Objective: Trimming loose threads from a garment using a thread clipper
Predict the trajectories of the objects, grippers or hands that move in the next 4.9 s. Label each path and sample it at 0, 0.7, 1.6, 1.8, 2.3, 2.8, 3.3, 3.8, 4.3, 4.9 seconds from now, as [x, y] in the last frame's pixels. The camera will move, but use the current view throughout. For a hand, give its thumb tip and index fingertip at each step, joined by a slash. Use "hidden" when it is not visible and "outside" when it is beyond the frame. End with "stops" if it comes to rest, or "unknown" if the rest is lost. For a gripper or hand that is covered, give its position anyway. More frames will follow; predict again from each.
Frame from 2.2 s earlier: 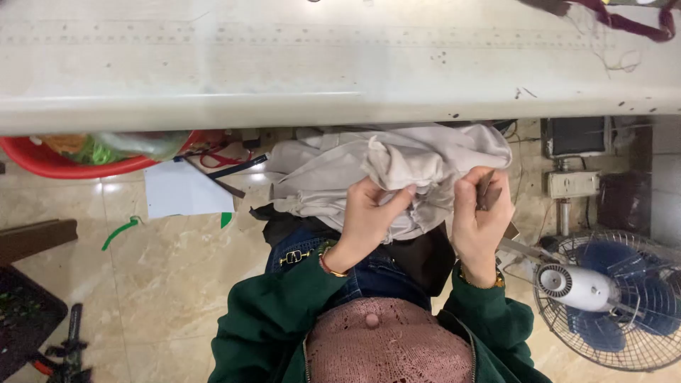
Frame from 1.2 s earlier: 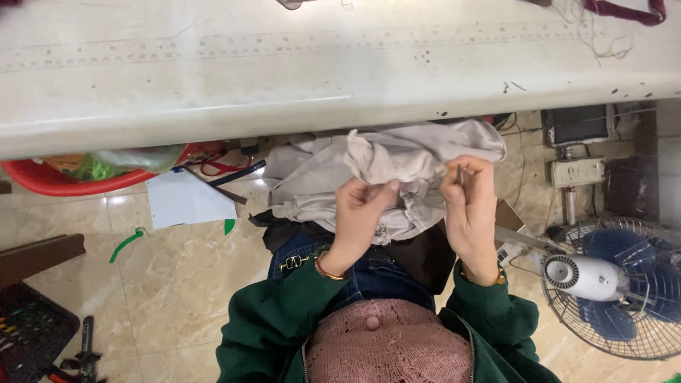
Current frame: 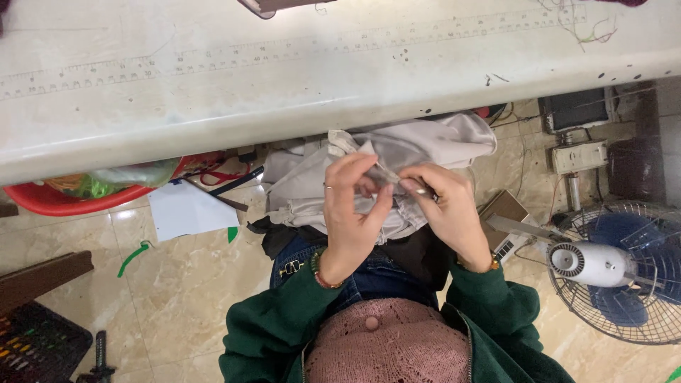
metal thread clipper: [424, 189] [408, 196] [397, 190] [398, 190] [398, 190] [413, 198] [426, 196] [444, 186] [414, 190] [404, 188]
left hand: [388, 186]/[373, 156] [371, 171]/[382, 178] [375, 170]/[382, 190] [374, 170]/[383, 189] [375, 170]/[380, 197] [370, 172]/[380, 194] [391, 187]/[398, 176] [391, 183]/[396, 182] [384, 177]/[387, 175] [384, 179]/[388, 176]
right hand: [401, 181]/[395, 176] [407, 210]/[395, 196] [397, 198]/[387, 186] [397, 199]/[387, 187] [397, 197]/[389, 186] [391, 199]/[395, 184] [400, 179]/[405, 179] [428, 167]/[429, 173] [401, 198]/[415, 184] [397, 188]/[406, 189]

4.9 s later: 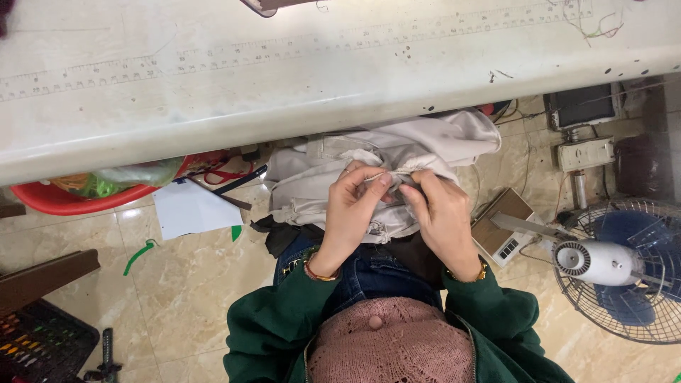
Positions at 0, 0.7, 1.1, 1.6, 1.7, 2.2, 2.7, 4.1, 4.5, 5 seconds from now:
metal thread clipper: [410, 186] [447, 209] [443, 206] [439, 203] [427, 197] [433, 217] [467, 194] [417, 190] [414, 189] [433, 189]
left hand: [390, 177]/[393, 174] [372, 207]/[385, 216] [395, 192]/[396, 189] [384, 179]/[384, 178] [386, 179]/[387, 178] [401, 183]/[401, 188] [401, 185]/[401, 187] [400, 185]/[397, 181] [399, 186]/[399, 184] [402, 187]/[402, 187]
right hand: [402, 186]/[411, 187] [422, 192]/[435, 192] [511, 185]/[507, 185] [406, 182]/[416, 167] [411, 175]/[412, 168] [417, 186]/[416, 185] [461, 197]/[465, 165] [415, 200]/[413, 173] [419, 199]/[412, 173] [429, 192]/[415, 176]

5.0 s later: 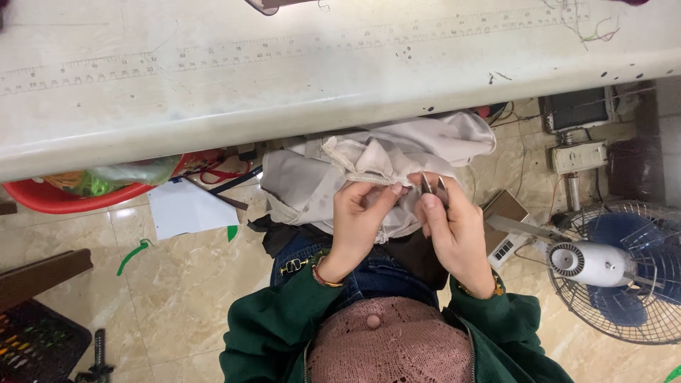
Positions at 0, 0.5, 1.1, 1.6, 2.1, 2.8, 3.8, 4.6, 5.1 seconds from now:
light gray garment: [379, 165] [384, 167] [388, 163] [391, 163] [389, 164] [387, 165] [393, 162] stops
metal thread clipper: [434, 191] [441, 196] [453, 194] [447, 198] [436, 193] [450, 193] [465, 227] [444, 187] [422, 192]
left hand: [403, 189]/[403, 189] [405, 196]/[408, 196] [410, 186]/[410, 196] [401, 185]/[403, 189] [401, 191]/[403, 196] [400, 191]/[406, 193] [410, 199]/[416, 188] [393, 177]/[405, 178] [397, 180]/[408, 176]
right hand: [430, 194]/[416, 178] [410, 189]/[416, 186] [434, 185]/[431, 196] [432, 202]/[442, 175] [420, 198]/[426, 180] [414, 180]/[420, 180] [438, 206]/[441, 201] [452, 198]/[438, 171] [426, 199]/[409, 174]

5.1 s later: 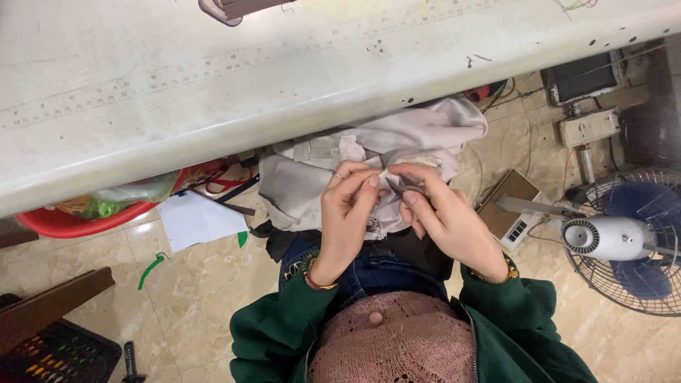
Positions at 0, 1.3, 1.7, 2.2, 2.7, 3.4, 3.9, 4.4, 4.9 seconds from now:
metal thread clipper: [404, 187] [401, 186] [445, 179] [434, 188] [438, 176] [426, 186] [408, 187] stops
left hand: [377, 177]/[389, 172] [375, 175]/[386, 188] [372, 175]/[384, 187] [382, 180]/[396, 191] [399, 185]/[398, 185] [378, 177]/[386, 182] [381, 180]/[392, 185] [383, 180]/[394, 186] [384, 181]/[393, 191]
right hand: [409, 194]/[390, 170] [406, 188]/[385, 169] [431, 181]/[439, 155] [393, 177]/[401, 175] [418, 170]/[415, 179] [415, 189]/[410, 169] [394, 196]/[407, 177] [399, 190]/[408, 187] [416, 185]/[411, 210]

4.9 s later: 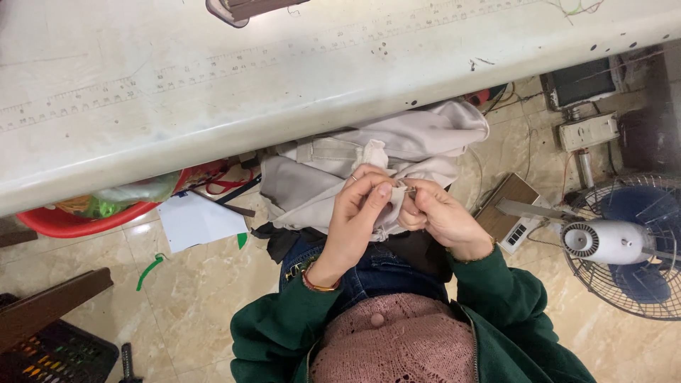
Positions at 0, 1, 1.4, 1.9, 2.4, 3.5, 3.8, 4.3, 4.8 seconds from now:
metal thread clipper: [411, 193] [426, 191] [433, 190] [430, 206] [417, 220] [409, 191] [422, 197] [426, 198] [443, 196]
left hand: [389, 182]/[398, 192] [379, 179]/[388, 193] [400, 192]/[392, 185] [377, 191]/[368, 192] [388, 183]/[391, 184] [386, 190]/[386, 186] [387, 189]/[392, 189] [389, 192]/[398, 197] [380, 187]/[393, 193]
right hand: [420, 187]/[414, 212] [440, 202]/[432, 215] [402, 183]/[405, 161] [414, 175]/[415, 184] [401, 187]/[405, 191] [406, 204]/[398, 174] [393, 196]/[394, 178] [401, 185]/[404, 182] [410, 178]/[401, 176]

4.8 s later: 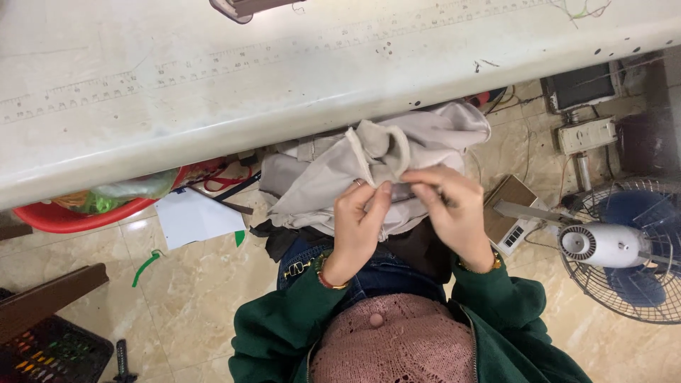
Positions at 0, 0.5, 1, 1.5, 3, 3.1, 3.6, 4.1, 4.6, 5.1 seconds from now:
metal thread clipper: [445, 197] [443, 197] [410, 189] [408, 186] [409, 187] [425, 186] [434, 185] [419, 192] [421, 198] [432, 194]
left hand: [381, 187]/[394, 194] [381, 173]/[386, 182] [371, 164]/[378, 163] [378, 171]/[384, 171] [381, 175]/[389, 178] [379, 176]/[388, 179] [373, 172]/[382, 174] [388, 183]/[382, 181] [380, 176]/[394, 182] [387, 181]/[389, 188]
right hand: [412, 179]/[403, 176] [405, 188]/[404, 180] [390, 186]/[384, 162] [410, 194]/[395, 170] [396, 175]/[400, 175] [409, 174]/[409, 172] [404, 176]/[408, 166] [385, 186]/[393, 179] [386, 185]/[385, 174] [400, 186]/[411, 193]

